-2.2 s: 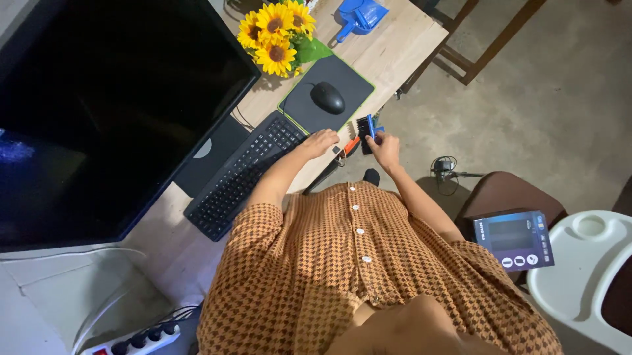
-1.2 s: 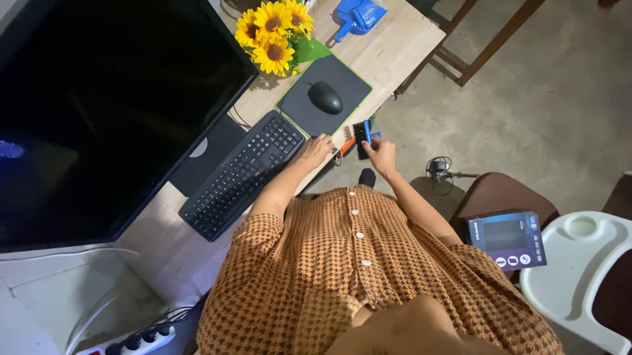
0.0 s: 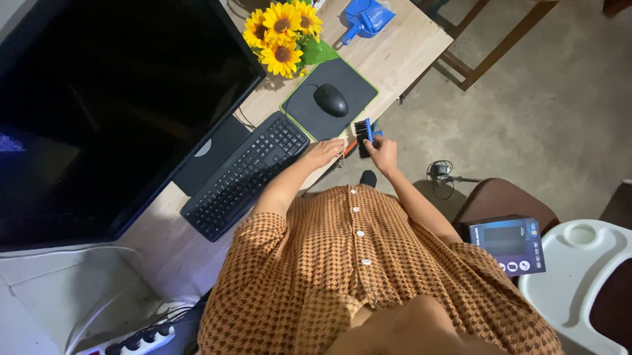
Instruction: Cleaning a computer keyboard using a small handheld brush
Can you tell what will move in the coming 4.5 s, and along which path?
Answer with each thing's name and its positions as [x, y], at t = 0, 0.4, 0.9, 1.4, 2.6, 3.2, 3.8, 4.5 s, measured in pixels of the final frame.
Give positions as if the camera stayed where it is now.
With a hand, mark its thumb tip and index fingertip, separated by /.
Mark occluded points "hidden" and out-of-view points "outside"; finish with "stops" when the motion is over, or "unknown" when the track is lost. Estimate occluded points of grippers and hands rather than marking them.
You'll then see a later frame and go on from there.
small blue hand brush: [365, 132] [371, 134] [365, 136] [370, 136] [364, 136] [359, 133] [375, 115] [394, 97]
left hand: [346, 153]/[345, 149] [347, 154]/[342, 153] [341, 152]/[337, 155] [339, 154]/[341, 152] [330, 170]/[339, 151] [319, 147]/[324, 140] [319, 148]/[328, 136] [331, 154]/[337, 143]
right hand: [364, 140]/[372, 147] [369, 143]/[377, 151] [363, 143]/[370, 150] [368, 145]/[375, 151] [362, 145]/[368, 151] [360, 150]/[364, 156] [376, 126]/[380, 129] [392, 111]/[393, 114]

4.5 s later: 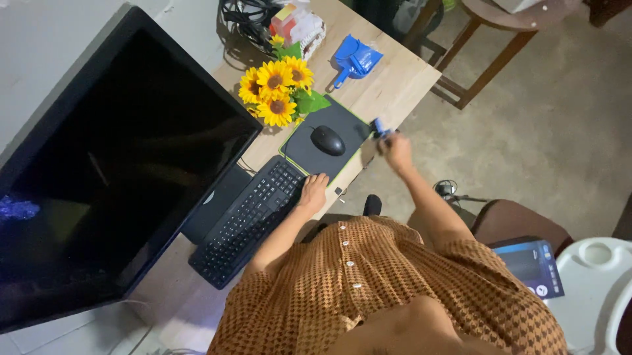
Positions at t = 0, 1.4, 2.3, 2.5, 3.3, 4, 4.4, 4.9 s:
small blue hand brush: [380, 129] [404, 133] [401, 137] [402, 137] [400, 138] [396, 139] [393, 138] [345, 164]
left hand: [324, 187]/[329, 176] [358, 136]/[357, 135] [355, 138]/[354, 136] [358, 144]/[356, 142] [359, 147]/[364, 136] [360, 145]/[362, 143] [353, 135]/[354, 128] [332, 158]/[326, 157]
right hand: [379, 143]/[380, 145] [400, 139]/[407, 141] [399, 144]/[405, 150] [399, 145]/[405, 151] [397, 146]/[404, 154] [392, 147]/[400, 154] [390, 147]/[397, 153] [350, 171]/[354, 171]

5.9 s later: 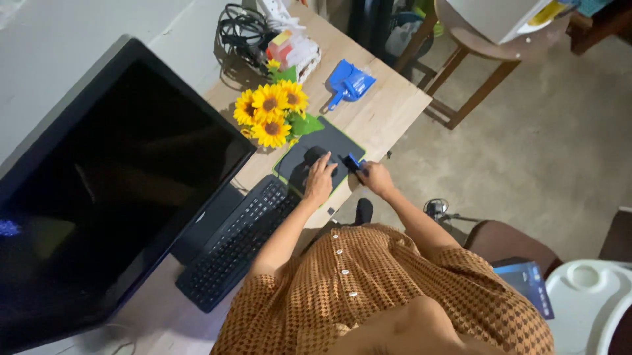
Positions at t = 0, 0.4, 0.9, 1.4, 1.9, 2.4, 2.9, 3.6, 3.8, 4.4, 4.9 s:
small blue hand brush: [354, 165] [378, 126] [390, 106] [398, 99] [405, 94] [420, 77] [398, 93] [406, 79] [383, 108] [401, 80] [394, 62]
small blue dustpan: [349, 83] [349, 83] [349, 83] [349, 83] [349, 83] [349, 83] [349, 83] [349, 83] [349, 83] [356, 85] [342, 98]
left hand: [330, 174]/[335, 164] [354, 157]/[355, 139] [365, 146]/[360, 128] [365, 150]/[356, 124] [361, 150]/[355, 124] [355, 141]/[354, 124] [356, 142]/[354, 122] [363, 137]/[357, 125] [354, 111]/[346, 95] [348, 106]/[343, 101] [337, 123]/[331, 119]
right hand: [357, 173]/[362, 171] [379, 133]/[382, 134] [393, 113]/[396, 114] [401, 105]/[403, 105] [409, 100]/[412, 101] [419, 85]/[423, 83] [400, 97]/[404, 98] [405, 85]/[411, 82] [386, 111]/[390, 108] [401, 83]/[406, 84] [396, 66]/[399, 66]

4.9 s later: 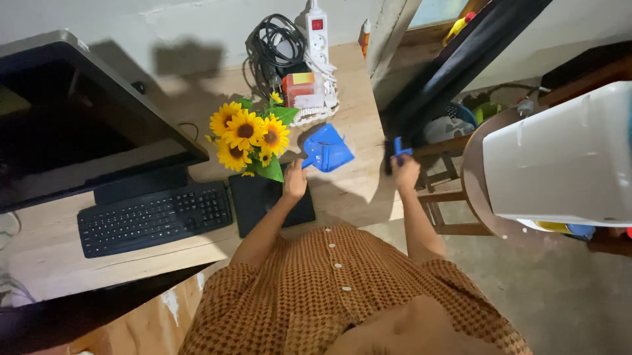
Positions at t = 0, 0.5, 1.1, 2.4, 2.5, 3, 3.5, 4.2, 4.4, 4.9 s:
small blue hand brush: [395, 152] [357, 134] [388, 119] [369, 81] [390, 76] [376, 53] [376, 46] [354, 41] [353, 59] [392, 102]
small blue dustpan: [326, 150] [337, 175] [345, 187] stops
left hand: [306, 168]/[304, 161] [315, 175]/[317, 167] [322, 160]/[325, 149] [341, 138]/[338, 118] [345, 131]/[341, 113] [348, 132]/[344, 117] [348, 130]/[344, 117] [353, 132]/[348, 115] [355, 134]/[350, 118] [359, 143]/[355, 124]
right hand: [394, 156]/[397, 158] [356, 138]/[363, 141] [382, 126]/[387, 128] [369, 90]/[373, 92] [384, 84]/[388, 84] [372, 63]/[376, 65] [373, 54]/[376, 54] [351, 50]/[358, 55] [353, 62]/[356, 62] [391, 111]/[394, 114]

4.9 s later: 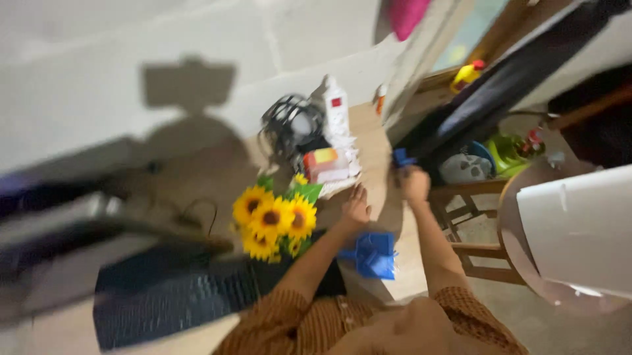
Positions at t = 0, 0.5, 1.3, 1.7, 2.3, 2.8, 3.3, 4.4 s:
small blue hand brush: [401, 161] [431, 220] [333, 289] [324, 303] [336, 310] [313, 317] [279, 326] [101, 331]
left hand: [373, 205]/[367, 186] [368, 257]/[364, 236] [318, 292]/[319, 270] [305, 313]/[308, 291] [275, 331]/[276, 308] outside/[245, 338] outside outside
right hand: [401, 170]/[404, 172] [424, 228]/[428, 227] [334, 296]/[342, 297] [322, 312]/[328, 310] [334, 316]/[340, 316] [314, 326]/[318, 324] [279, 332]/[286, 330] [108, 340]/[110, 331]

